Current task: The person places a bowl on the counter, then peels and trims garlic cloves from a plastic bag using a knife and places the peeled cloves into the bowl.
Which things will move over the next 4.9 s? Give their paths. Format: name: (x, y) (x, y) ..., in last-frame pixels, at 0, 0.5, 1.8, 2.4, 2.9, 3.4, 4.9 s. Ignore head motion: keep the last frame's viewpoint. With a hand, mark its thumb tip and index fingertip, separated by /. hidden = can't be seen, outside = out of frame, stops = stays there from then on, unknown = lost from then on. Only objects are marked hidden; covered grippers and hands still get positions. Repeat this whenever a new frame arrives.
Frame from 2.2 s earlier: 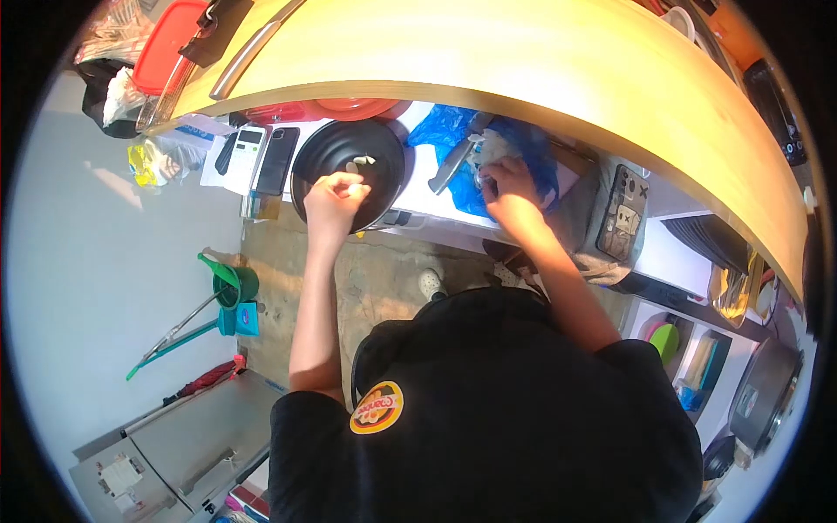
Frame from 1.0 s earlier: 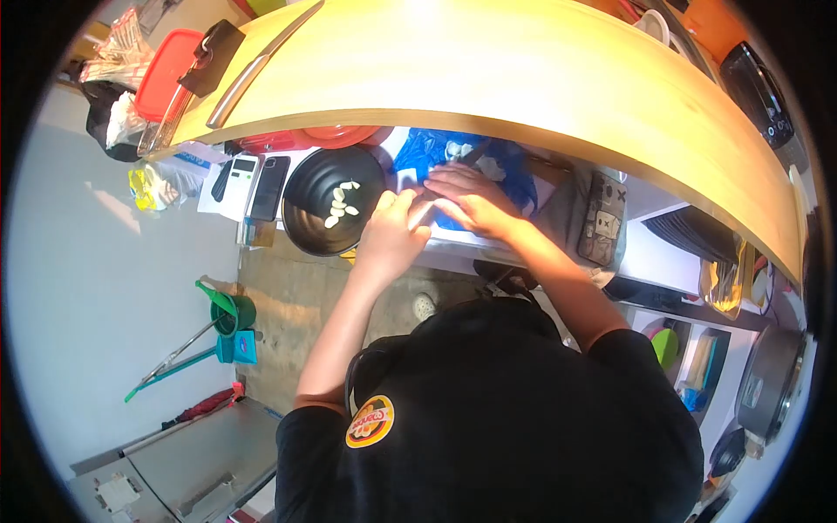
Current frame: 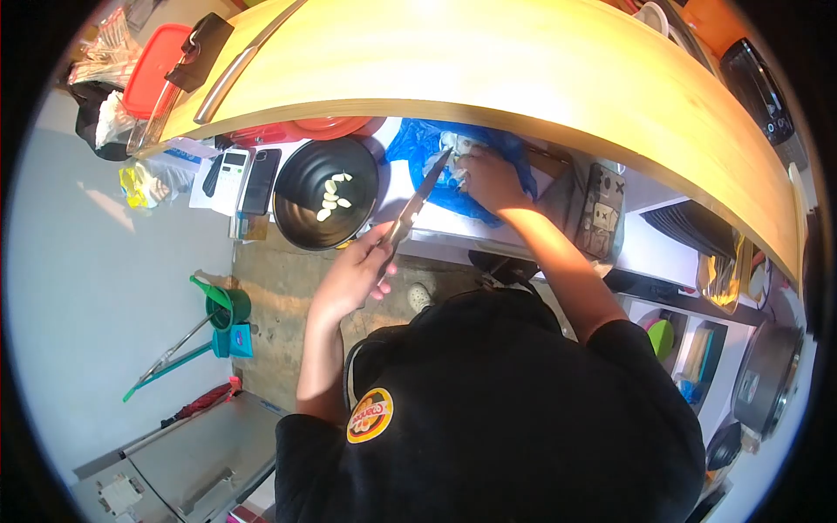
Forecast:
steel kitchen knife: (408, 216) (412, 187) (444, 171) (445, 170) (449, 175) (473, 186) hidden
small garlic clove: hidden (458, 168) (452, 177) (451, 179) (455, 181) (477, 194) (462, 155)
left hand: (388, 243)/(395, 227) (416, 195)/(420, 194) (464, 183)/(455, 176) (466, 185)/(454, 175) (467, 185)/(456, 190) (479, 194)/(455, 189) (467, 164)/(462, 152)
right hand: (470, 175)/(462, 167) (466, 172)/(461, 163) (463, 166)/(463, 179) (459, 174)/(464, 179) (465, 173)/(467, 182) (488, 147)/(485, 150) (469, 157)/(467, 155)

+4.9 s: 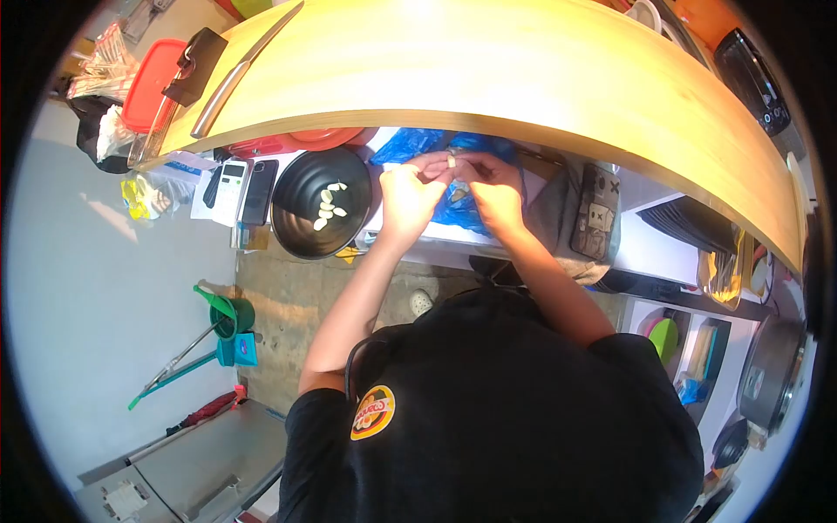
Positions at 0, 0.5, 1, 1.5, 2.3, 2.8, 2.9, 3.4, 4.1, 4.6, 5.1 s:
small garlic clove: (451, 161) (455, 165) (429, 150) (440, 156) (451, 170) (325, 208) (324, 211) (319, 222) hidden hidden hidden
left hand: (456, 170)/(450, 158) (453, 174)/(452, 163) (430, 158)/(432, 145) (436, 160)/(435, 147) (446, 174)/(451, 164) (322, 206)/(325, 199) (334, 195)/(335, 190) (427, 177)/(430, 146) (428, 167)/(408, 158) (442, 172)/(416, 157) (436, 173)/(407, 152)
right hand: (458, 163)/(457, 161) (457, 165)/(459, 167) (477, 151)/(472, 159) (454, 166)/(452, 161) (456, 189)/(461, 184) (480, 163)/(483, 158) (476, 166)/(477, 161) (489, 188)/(491, 176) (437, 167)/(426, 159) (461, 183)/(450, 168) (430, 127)/(426, 112)

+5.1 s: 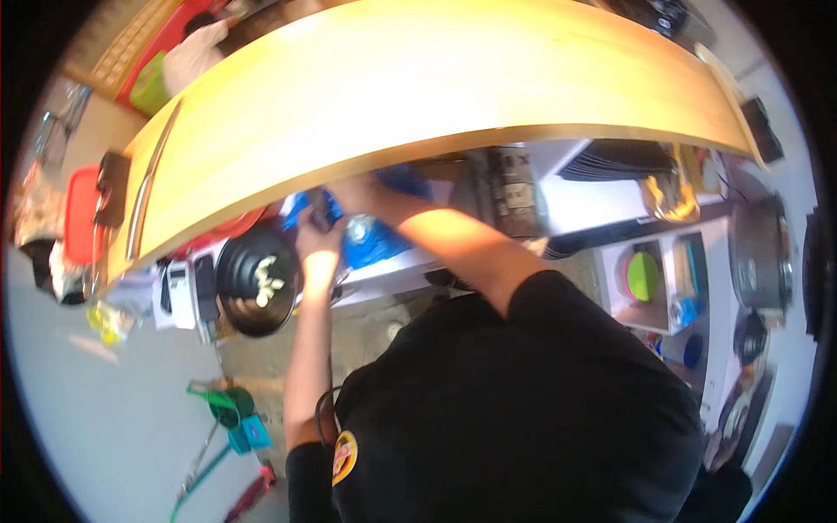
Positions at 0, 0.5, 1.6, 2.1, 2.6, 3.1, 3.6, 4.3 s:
steel kitchen knife: (320, 216) (318, 216) (324, 224) (330, 217) (332, 224) (337, 218) (338, 216) (332, 202)
white garlic bulb piece: hidden hidden (362, 202) (357, 206) (357, 208) (353, 208) (346, 212) hidden
left hand: (345, 218)/(314, 208) (352, 222)/(321, 208) (344, 217)/(328, 207) (343, 206)/(333, 202) (340, 218)/(340, 213) (353, 213)/(347, 212) (350, 212)/(354, 220) (344, 209)/(326, 209)
right hand: (325, 177)/(318, 164) (347, 181)/(341, 168) (363, 199)/(358, 194) (354, 216)/(346, 204) (365, 208)/(354, 198) (358, 213)/(352, 200) (359, 215)/(350, 204) (374, 196)/(372, 186)

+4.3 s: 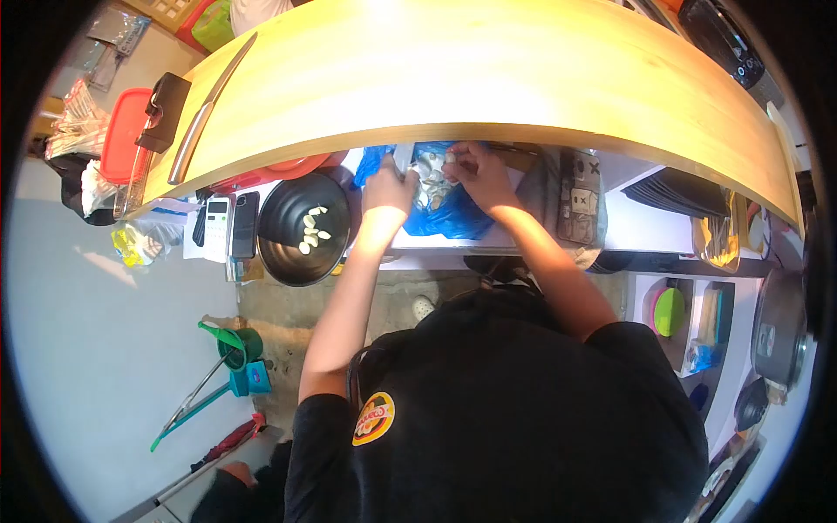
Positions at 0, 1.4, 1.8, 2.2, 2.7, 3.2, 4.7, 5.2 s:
garlic clove: (450, 158) (425, 183) (419, 160) (414, 161) (421, 162) (427, 176) (427, 169) (449, 170)
left hand: (413, 174)/(394, 170) (414, 192)/(420, 177) (420, 166)/(420, 154) (411, 167)/(412, 152) (416, 168)/(416, 159) (418, 184)/(419, 175) (417, 179)/(417, 171) (413, 165)/(407, 140)
right hand: (448, 167)/(446, 157) (428, 187)/(432, 186) (435, 159)/(440, 167) (427, 164)/(430, 162) (423, 167)/(426, 161) (430, 179)/(431, 169) (433, 168)/(434, 162) (448, 177)/(450, 167)

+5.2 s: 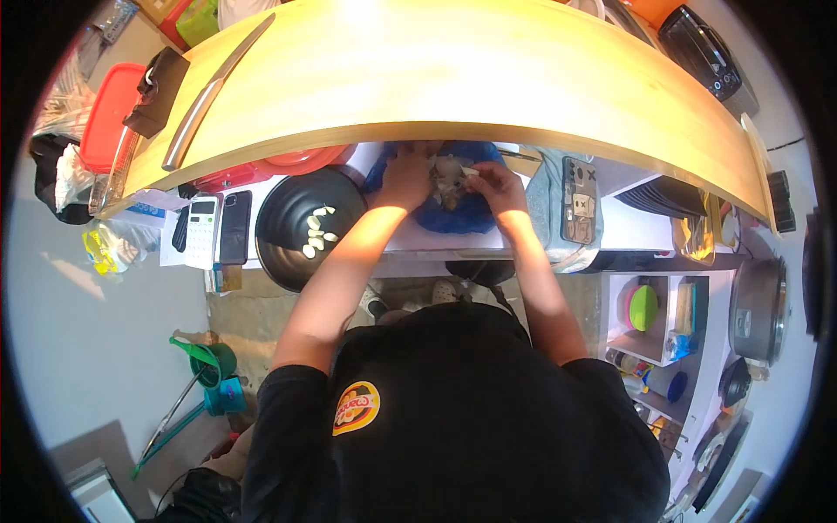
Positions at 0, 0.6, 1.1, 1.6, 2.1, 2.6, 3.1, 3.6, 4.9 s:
steel kitchen knife: hidden (432, 165) (441, 169) (448, 169) (432, 175) (415, 182) (399, 189) hidden (396, 184)
garlic clove: (469, 173) (453, 164) (460, 171) (465, 172) (492, 160) (476, 165) (459, 171) (438, 178) hidden
left hand: (429, 167)/(424, 141) (452, 167)/(436, 172) (458, 172)/(446, 182) (462, 171)/(437, 186) (443, 146)/(424, 148) (444, 146)/(432, 134) (470, 165)/(464, 152) (433, 181)/(431, 164) (405, 201)/(395, 181)
right hand: (469, 179)/(469, 170) (455, 173)/(450, 162) (458, 177)/(452, 169) (462, 179)/(464, 172) (485, 163)/(486, 157) (484, 148)/(482, 145) (485, 150)/(477, 153) (470, 144)/(463, 139) (445, 186)/(442, 174)

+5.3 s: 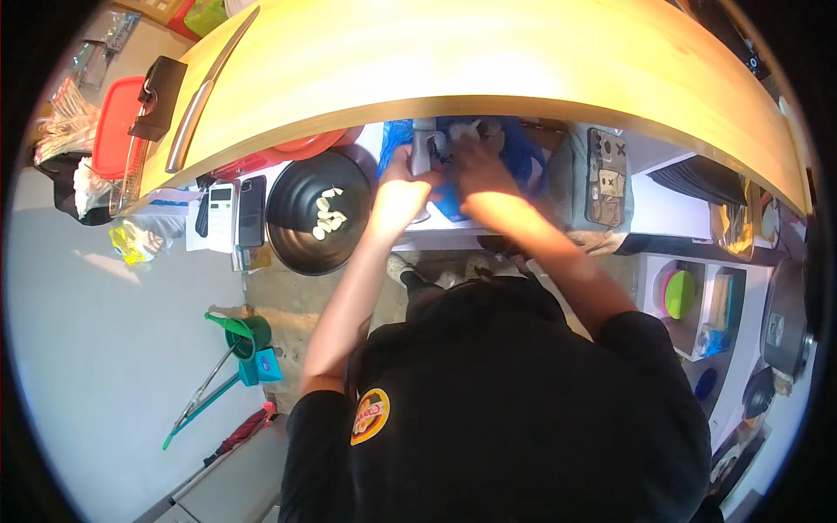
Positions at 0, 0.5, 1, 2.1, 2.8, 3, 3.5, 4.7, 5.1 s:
steel kitchen knife: (420, 160) (418, 165) (412, 161) (412, 174) (441, 157) (441, 158) (449, 160) (439, 142) hidden
garlic clove: hidden hidden hidden (454, 161) (464, 157) (463, 160) (467, 163) (475, 138) (481, 139)
left hand: (437, 176)/(427, 156) (431, 184)/(418, 164) (423, 183)/(412, 161) (418, 152)/(424, 154) (467, 160)/(451, 166) (468, 164)/(450, 169) (467, 172)/(443, 183) (461, 147)/(434, 151) (442, 133)/(423, 118)
right hand: (462, 189)/(453, 167) (472, 183)/(469, 171) (465, 174)/(463, 160) (459, 169)/(452, 158) (462, 170)/(456, 155) (465, 173)/(459, 160) (469, 176)/(462, 165) (482, 150)/(479, 134) (485, 140)/(479, 132)

